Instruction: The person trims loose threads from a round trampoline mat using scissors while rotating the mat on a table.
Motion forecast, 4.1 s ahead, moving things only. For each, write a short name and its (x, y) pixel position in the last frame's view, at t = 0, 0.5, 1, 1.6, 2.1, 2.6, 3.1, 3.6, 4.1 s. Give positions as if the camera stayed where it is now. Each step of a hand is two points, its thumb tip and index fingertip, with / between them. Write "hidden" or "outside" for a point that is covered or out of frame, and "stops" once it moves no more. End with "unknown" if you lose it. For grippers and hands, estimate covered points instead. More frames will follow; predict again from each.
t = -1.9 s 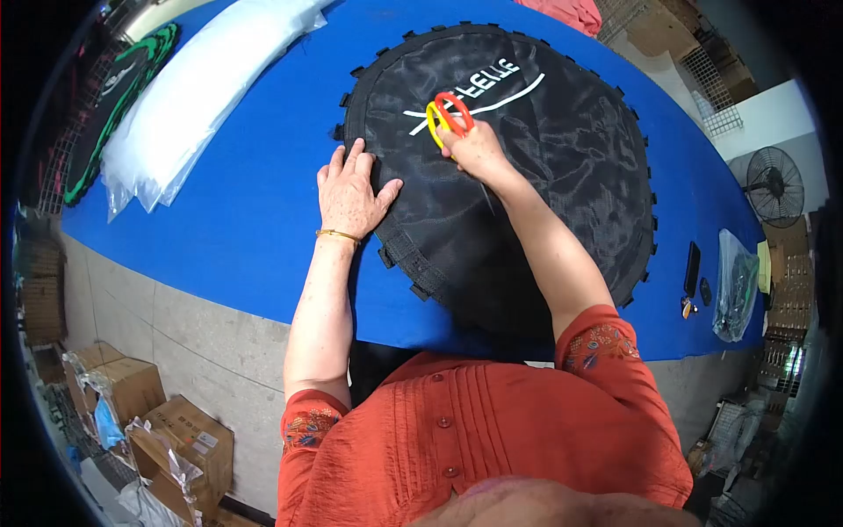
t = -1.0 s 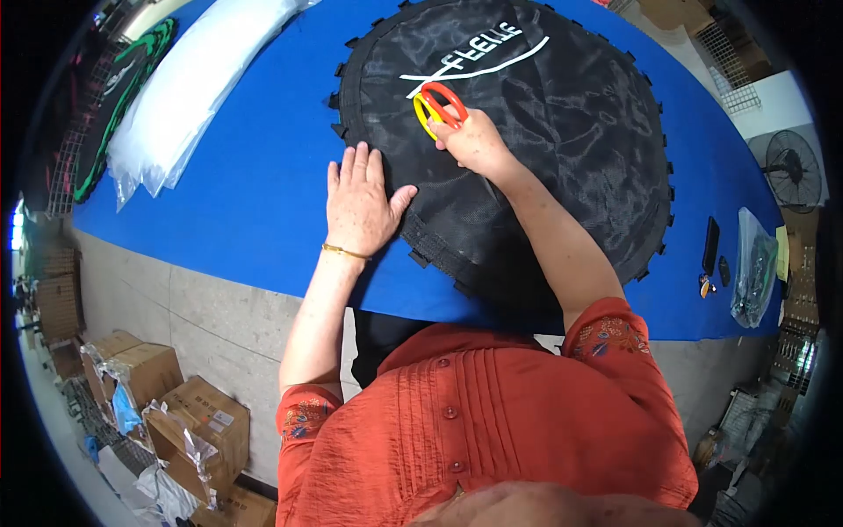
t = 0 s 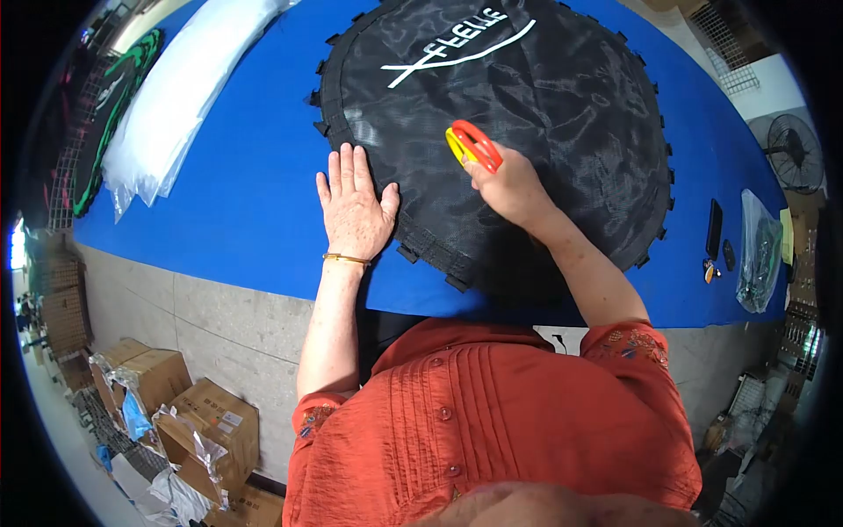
scissors with red and yellow handles: (478, 152) (491, 115) (461, 107) (412, 95) (387, 99) (369, 96) (366, 99) (380, 115) (395, 140)
left hand: (393, 188)/(354, 148) (411, 197)/(352, 148) stops
right hand: (468, 162)/(471, 158) (480, 123)/(484, 118) (449, 113)/(452, 117) (402, 102)/(408, 102) (373, 108)/(380, 111) (355, 104)/(361, 109) (350, 109)/(356, 111) (363, 119)/(369, 124) (375, 142)/(383, 149)

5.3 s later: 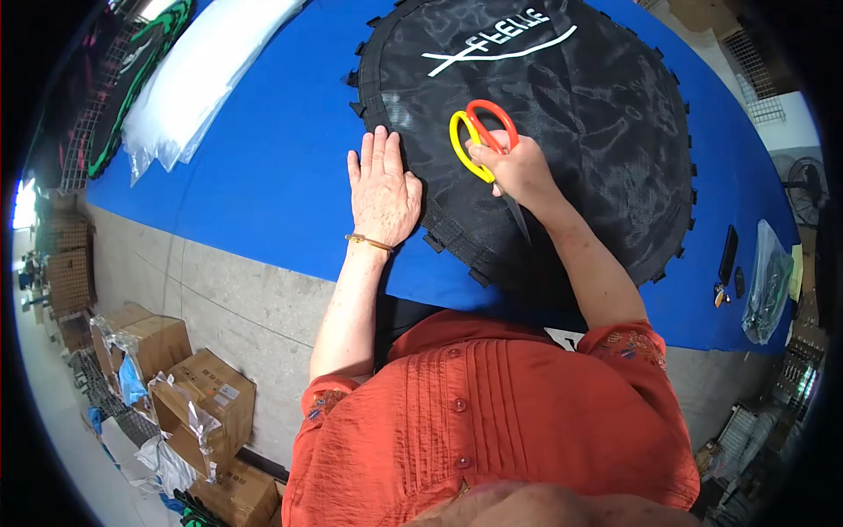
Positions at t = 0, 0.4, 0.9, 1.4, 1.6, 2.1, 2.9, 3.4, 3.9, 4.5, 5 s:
scissors with red and yellow handles: (489, 149) (465, 168) (548, 142) (523, 119) (505, 121) (486, 120) (619, 136) (556, 251) (586, 214) (583, 150) (578, 142)
right hand: (472, 147)/(470, 154) (452, 169)/(450, 174) (533, 134)/(533, 147) (506, 108)/(504, 117) (488, 117)/(488, 125) (474, 119)/(474, 126) (619, 143)/(619, 137) (564, 252)/(562, 234) (595, 218)/(590, 195) (589, 153)/(588, 141) (586, 148)/(583, 137)

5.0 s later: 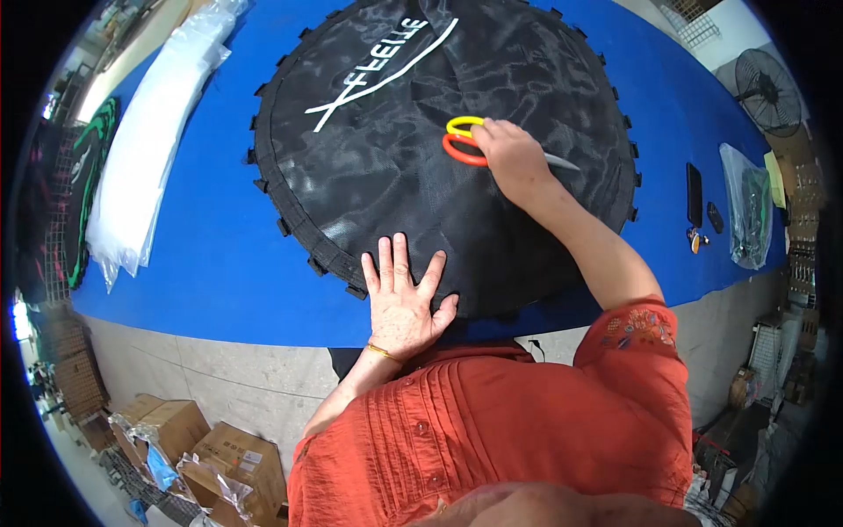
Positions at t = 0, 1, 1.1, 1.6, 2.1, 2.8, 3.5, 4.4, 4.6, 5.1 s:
scissors with red and yellow handles: (477, 144) (415, 100) (415, 131) (416, 90) (428, 124) (351, 125) (332, 124) (402, 211) (395, 162) (383, 250)
right hand: (488, 147)/(481, 137) (425, 104)/(420, 95) (428, 133)/(421, 123) (429, 96)/(427, 88) (441, 129)/(433, 117) (367, 128)/(361, 120) (348, 125)/(344, 120) (405, 213)/(400, 196) (405, 165)/(397, 151) (391, 252)/(375, 231)

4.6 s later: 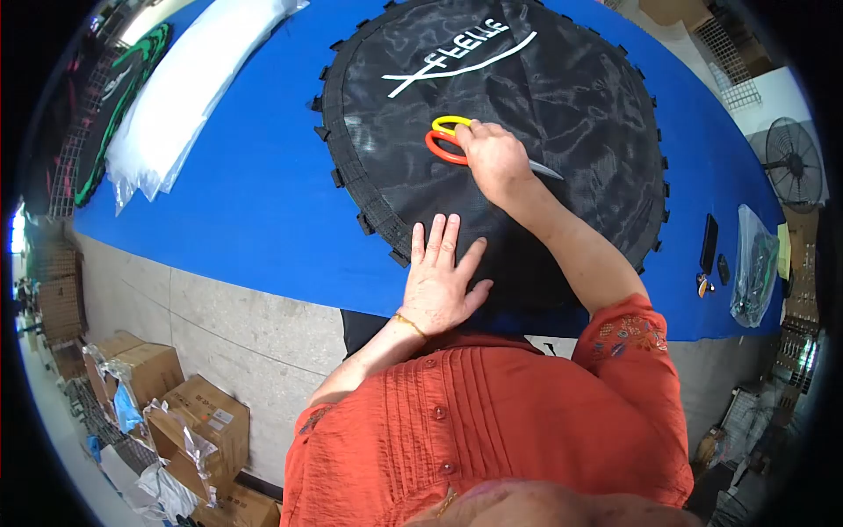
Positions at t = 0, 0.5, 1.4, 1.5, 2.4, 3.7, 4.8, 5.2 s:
scissors with red and yellow handles: (462, 145) (439, 222) (428, 223) (419, 215) (404, 205) (432, 237) (425, 204) (475, 192)
left hand: (483, 284)/(482, 239) (411, 243)/(398, 207) (404, 244)/(359, 197) (405, 244)/(355, 196) (406, 242)/(350, 192) (406, 246)/(375, 196) (407, 242)/(367, 198) (407, 243)/(394, 207)
right hand: (471, 151)/(466, 135) (446, 226)/(437, 202) (434, 227)/(427, 205) (427, 221)/(419, 200) (416, 210)/(406, 198) (440, 241)/(433, 221) (437, 209)/(433, 196) (483, 199)/(479, 187)

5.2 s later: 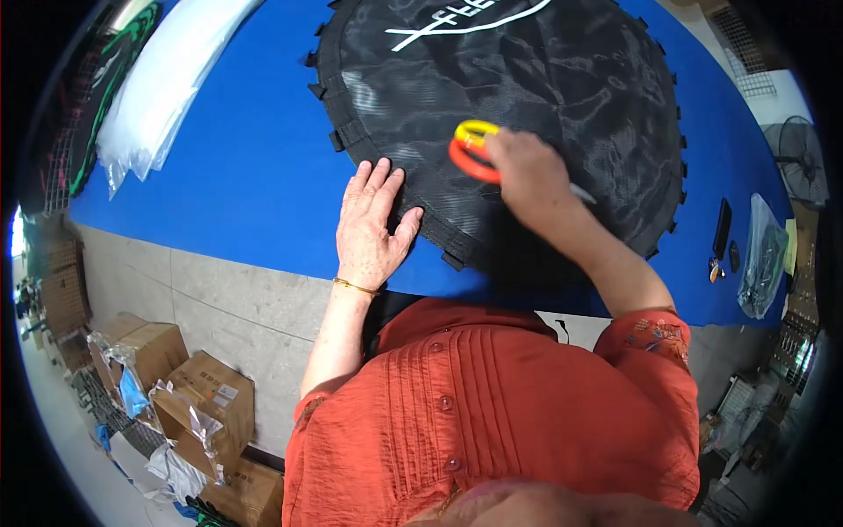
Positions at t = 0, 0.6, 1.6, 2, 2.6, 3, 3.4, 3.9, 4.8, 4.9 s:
scissors with red and yellow handles: (489, 157) (572, 186) (478, 233) (442, 191) (400, 175) (368, 103) (366, 35) outside (630, 51) (628, 62)
round black trampoline mat with white logo: (506, 99) (506, 99) (512, 120) (512, 117) (513, 106) stops
left hand: (413, 212)/(399, 172) (417, 214)/(402, 174) (427, 233)/(420, 201) (426, 232)/(412, 206) (428, 233)/(417, 196) (426, 232)/(418, 194) stops
right hand: (498, 166)/(494, 152) (585, 197)/(577, 180) (492, 238)/(477, 214) (448, 195)/(441, 170) (410, 177)/(402, 159) (388, 107)/(376, 95) (382, 35)/(378, 32) outside (641, 57)/(638, 56) (639, 70)/(635, 67)

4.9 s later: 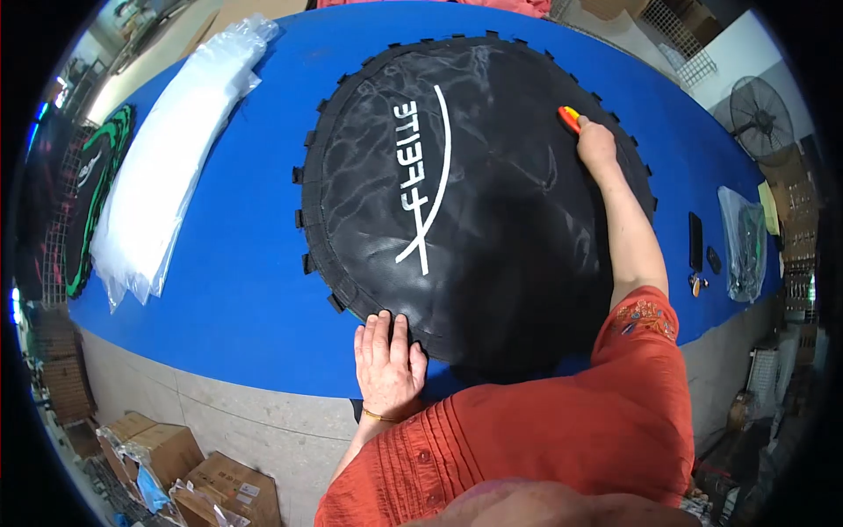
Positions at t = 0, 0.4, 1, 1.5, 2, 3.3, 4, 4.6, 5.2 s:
scissors with red and yellow handles: (573, 121) (527, 232) (463, 247) (470, 105) (514, 264) (516, 307) (517, 306) (513, 323) (455, 334)
left hand: (412, 347)/(401, 318) (416, 346)/(402, 319) (428, 345)/(404, 319) (428, 344)/(401, 318) (428, 344)/(402, 318) outside outside/(526, 516) (454, 364)/(445, 345) (438, 365)/(435, 345)
right hand: (584, 127)/(581, 123) (538, 239)/(530, 230) (470, 252)/(465, 243) (482, 111)/(478, 107) (524, 268)/(515, 257) (522, 301)/(506, 289) (522, 301)/(506, 289) (519, 321)/(503, 308) (463, 336)/(449, 321)

